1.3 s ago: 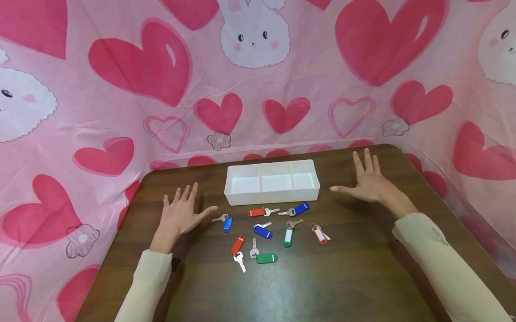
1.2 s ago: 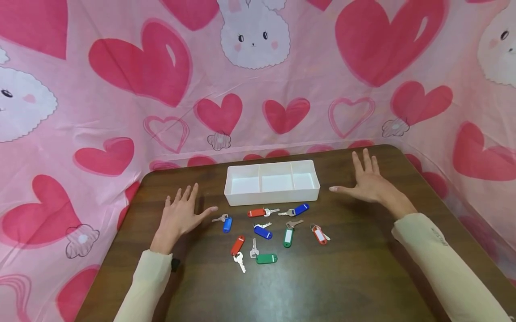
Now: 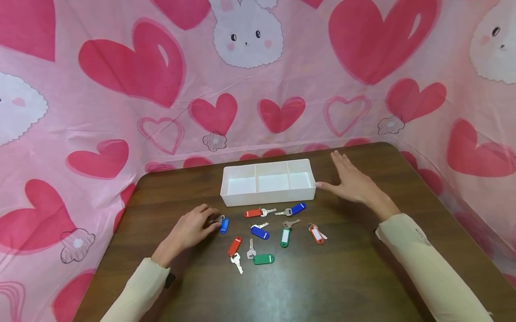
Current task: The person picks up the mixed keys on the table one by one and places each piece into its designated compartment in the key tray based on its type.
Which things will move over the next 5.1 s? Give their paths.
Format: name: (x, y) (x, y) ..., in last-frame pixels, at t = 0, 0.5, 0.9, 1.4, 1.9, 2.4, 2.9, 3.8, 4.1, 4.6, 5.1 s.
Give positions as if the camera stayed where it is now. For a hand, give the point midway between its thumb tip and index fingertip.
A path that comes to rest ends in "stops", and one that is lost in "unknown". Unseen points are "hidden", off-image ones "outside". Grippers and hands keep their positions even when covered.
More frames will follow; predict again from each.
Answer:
right hand: (327, 168) (316, 173) (310, 174) (302, 174) (300, 176) (300, 175) (304, 174) unknown

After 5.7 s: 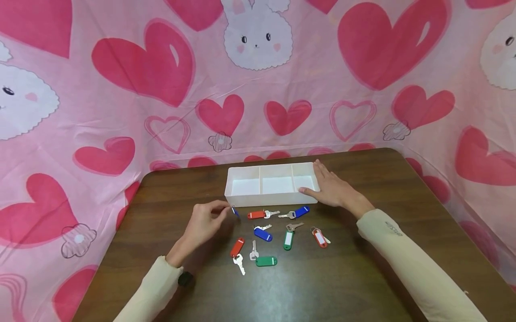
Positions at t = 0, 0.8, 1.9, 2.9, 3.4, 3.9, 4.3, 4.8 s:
key with blue tag: (235, 212) (233, 205) (238, 188) (240, 174) (241, 172) (244, 170) stops
left hand: (229, 211) (228, 203) (233, 184) (235, 170) (236, 167) (239, 164) stops

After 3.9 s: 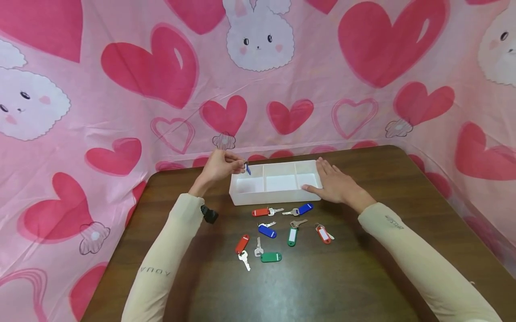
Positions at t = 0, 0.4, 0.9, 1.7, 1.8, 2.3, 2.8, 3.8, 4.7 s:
key with blue tag: (248, 169) (247, 167) (248, 168) (251, 168) (252, 168) (257, 181) stops
left hand: (243, 163) (243, 161) (244, 162) (247, 163) (248, 163) (247, 164) (245, 168) (261, 196) (257, 233)

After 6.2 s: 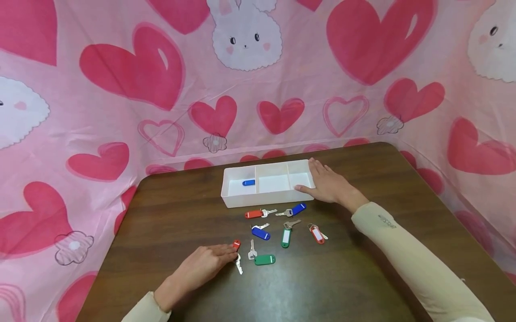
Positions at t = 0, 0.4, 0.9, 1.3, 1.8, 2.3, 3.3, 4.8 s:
key with red tag: (237, 254) (235, 253) (234, 253) (235, 255) (235, 248) (237, 245) (242, 236) (251, 200)
left hand: (232, 262) (229, 261) (228, 261) (231, 263) (232, 253) (233, 247) (240, 234) (249, 195)

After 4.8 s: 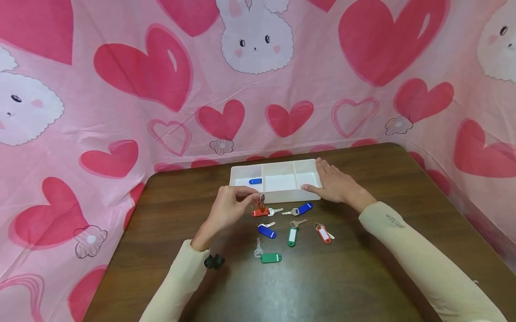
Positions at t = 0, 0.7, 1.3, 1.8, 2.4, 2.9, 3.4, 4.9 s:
key with red tag: (262, 203) (266, 193) (270, 182) (271, 176) (274, 171) (277, 165) (278, 165) (282, 179)
left hand: (260, 198) (264, 187) (268, 175) (269, 169) (272, 163) (276, 158) stops

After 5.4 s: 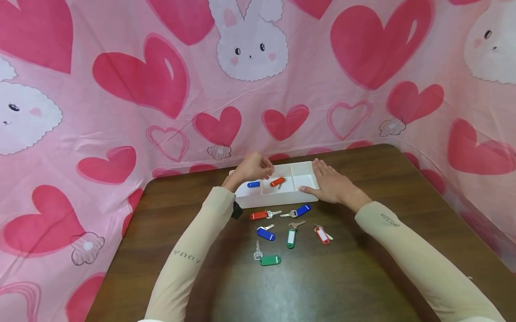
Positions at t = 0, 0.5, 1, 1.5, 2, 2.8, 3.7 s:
left hand: (273, 171) (273, 180) (276, 190) (277, 210) (279, 234) (270, 264) (259, 263)

